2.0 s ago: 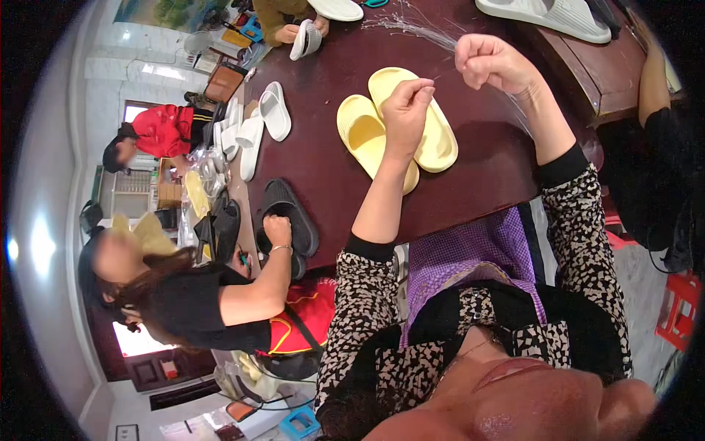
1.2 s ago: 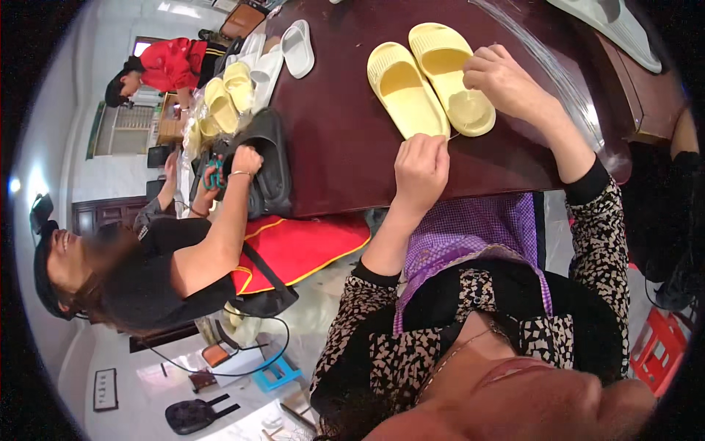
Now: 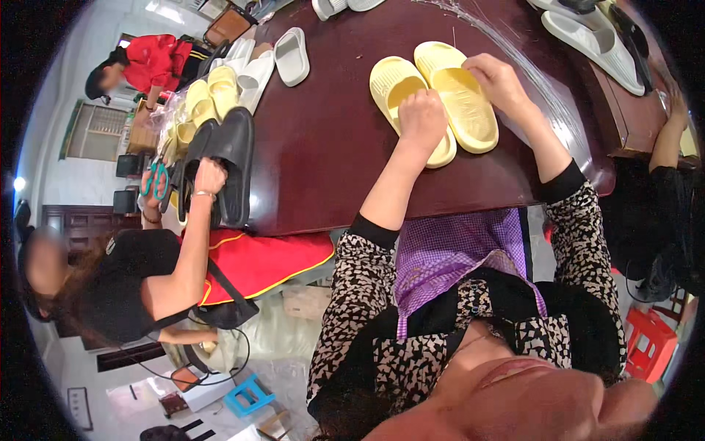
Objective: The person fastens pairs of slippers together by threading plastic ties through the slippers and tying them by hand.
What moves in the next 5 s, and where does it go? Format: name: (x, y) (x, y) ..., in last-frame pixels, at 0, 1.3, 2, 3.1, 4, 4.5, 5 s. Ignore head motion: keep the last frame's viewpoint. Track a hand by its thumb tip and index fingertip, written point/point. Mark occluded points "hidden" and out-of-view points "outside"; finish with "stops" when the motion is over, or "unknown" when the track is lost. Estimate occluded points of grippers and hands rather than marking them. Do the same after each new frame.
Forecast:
pair of yellow slippers: (435, 101) (448, 113) (459, 138) (460, 173) stops
thin clear plastic tie: (452, 77) (388, 60) (419, 53) (437, 80) (431, 89) (429, 86) (430, 94)
left hand: (434, 102)/(432, 106) (438, 103)/(439, 100) (411, 87)/(407, 81) (428, 93)/(431, 94) (419, 86)/(427, 90) (422, 86)/(426, 90) (423, 93)/(425, 94)
right hand: (471, 75)/(463, 68) (397, 57)/(400, 58) (433, 57)/(433, 60) (449, 89)/(446, 92) (443, 95)/(438, 97) stops

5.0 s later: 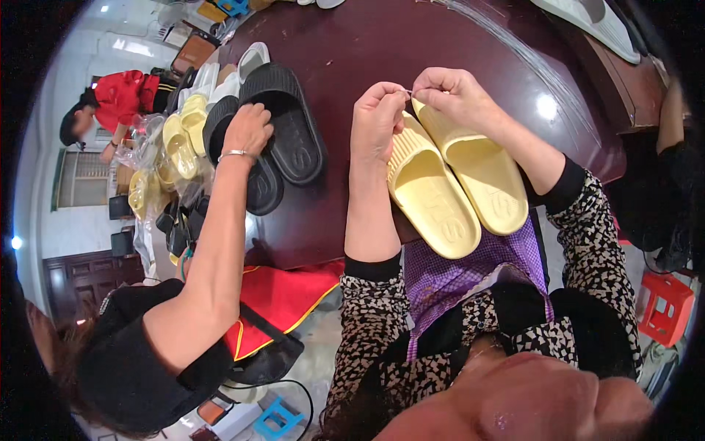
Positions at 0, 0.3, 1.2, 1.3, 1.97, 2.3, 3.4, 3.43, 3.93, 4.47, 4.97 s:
pair of yellow slippers: (455, 176) (460, 178) (452, 139) (454, 137) (480, 103) (555, 45) (605, 15) (610, 19) (601, 15) (626, 26) (626, 26)
pair of black slippers: (266, 135) (266, 135) (266, 135) (266, 135) (266, 135) (266, 135) (266, 135) (266, 135) (266, 135) (266, 135) (386, 42)
left hand: (402, 93)/(404, 94) (406, 95)/(410, 94) (359, 62)/(360, 56) (359, 59)/(359, 53) (336, 68)/(336, 62) (342, 71)/(343, 66) (356, 79)/(357, 73) (355, 80)/(355, 74) (341, 82)/(338, 77) (341, 85)/(336, 78) (349, 87)/(344, 79)
right hand: (419, 93)/(417, 96) (421, 93)/(418, 96) (455, 145)/(451, 134) (453, 150)/(450, 138) (479, 100)/(475, 95) (557, 41)/(554, 37) (602, 1)/(600, 4) (600, 1)/(599, 3) unknown

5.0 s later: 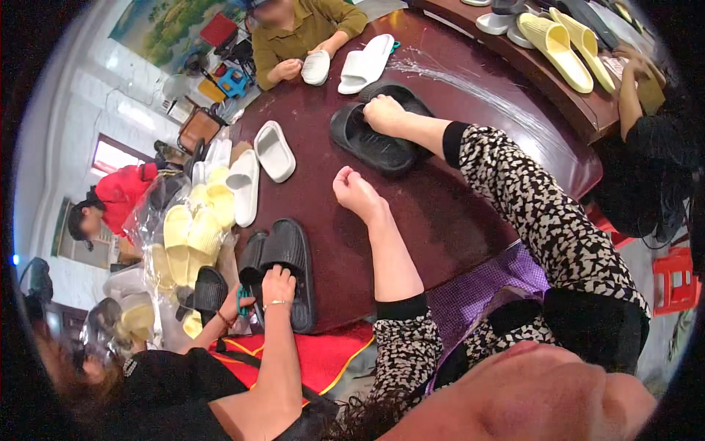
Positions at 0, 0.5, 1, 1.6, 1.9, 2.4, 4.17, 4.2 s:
thin clear plastic tie: hidden hidden hidden hidden (443, 91) (405, 173) (391, 185) (394, 186)
left hand: (352, 173)/(347, 166) (346, 180)/(343, 173) (342, 182)/(338, 176) (343, 178)/(339, 173) (344, 173)/(343, 169) (389, 161)/(389, 157) (364, 170)/(371, 177) (365, 170)/(371, 177)
right hand: (369, 120)/(374, 118) (496, 22)/(498, 22) (515, 29)/(514, 26) (486, 84)/(485, 80) (454, 87)/(449, 95) (416, 171)/(415, 171) (413, 166)/(396, 165) (414, 169)/(395, 167)

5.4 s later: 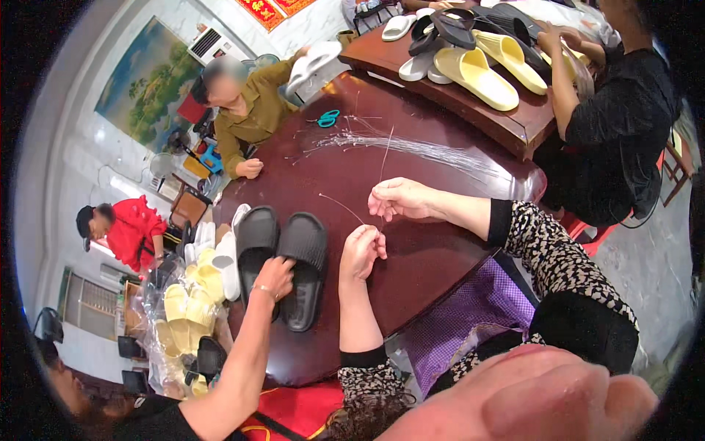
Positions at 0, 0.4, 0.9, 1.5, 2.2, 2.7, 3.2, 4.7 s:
pair of black slippers: (281, 267) (281, 267) (323, 255) (340, 253) (378, 231) stops
thin clear plastic tie: (381, 218) (376, 231) (389, 204) (391, 202) (399, 211) (397, 209) (399, 213) (413, 232)
left hand: (371, 227)/(375, 234) (375, 230)/(379, 237) (342, 238)/(348, 239) (337, 240)/(325, 242) (391, 213)/(395, 211) (395, 221)/(399, 219) (408, 223)/(413, 224) (409, 244)/(404, 252)
right hand: (374, 191)/(370, 202) (378, 202)/(377, 212) (379, 194)/(375, 203) (374, 188)/(368, 195) (373, 184)/(370, 190) (375, 189)/(375, 195) (380, 199)/(377, 203) (412, 206)/(401, 193)

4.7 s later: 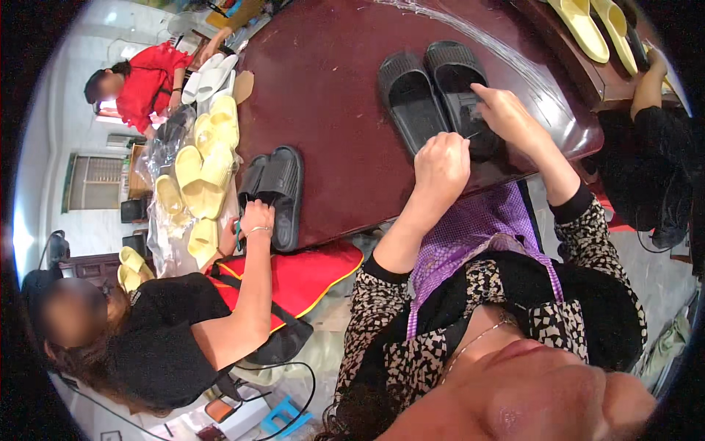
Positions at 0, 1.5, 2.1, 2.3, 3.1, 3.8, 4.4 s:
pair of black slippers: (438, 103) (456, 117) (475, 129) (481, 130) (466, 151) stops
thin clear plastic tie: (476, 132) (470, 62) (428, 39) (434, 64) (424, 69) (414, 67) (416, 75)
left hand: (469, 146)/(461, 151) (455, 103)/(447, 109) (470, 105)/(465, 104) (479, 106)/(474, 105) (420, 77)/(420, 72) (405, 77)/(407, 76) (407, 76)/(414, 77)
right hand: (484, 104)/(475, 84) (481, 51)/(486, 49) (439, 41)/(440, 37) (431, 57)/(430, 56) (429, 68)/(427, 67) (426, 70)/(424, 72) (426, 74)/(421, 73)

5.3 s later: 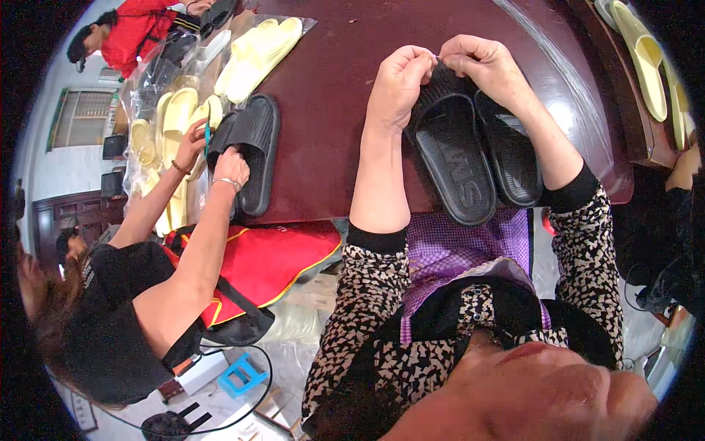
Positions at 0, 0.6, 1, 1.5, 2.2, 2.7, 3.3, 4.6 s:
pair of black slippers: (475, 142) (478, 143) (477, 144) (484, 142) (474, 134) (465, 120) (520, 114) hidden
left hand: (430, 59)/(437, 61) (437, 60)/(440, 59) (438, 66)/(441, 65) (420, 52)/(419, 44) (377, 55)/(369, 46) (375, 53)/(368, 46) (382, 72)/(375, 63) (413, 63)/(411, 56)
right hand: (446, 59)/(440, 57) (448, 63)/(444, 60) (447, 66)/(445, 63) (454, 49)/(449, 38) (483, 52)/(474, 40) (464, 118)/(456, 102) (520, 97)/(525, 98) (536, 65)/(533, 54)

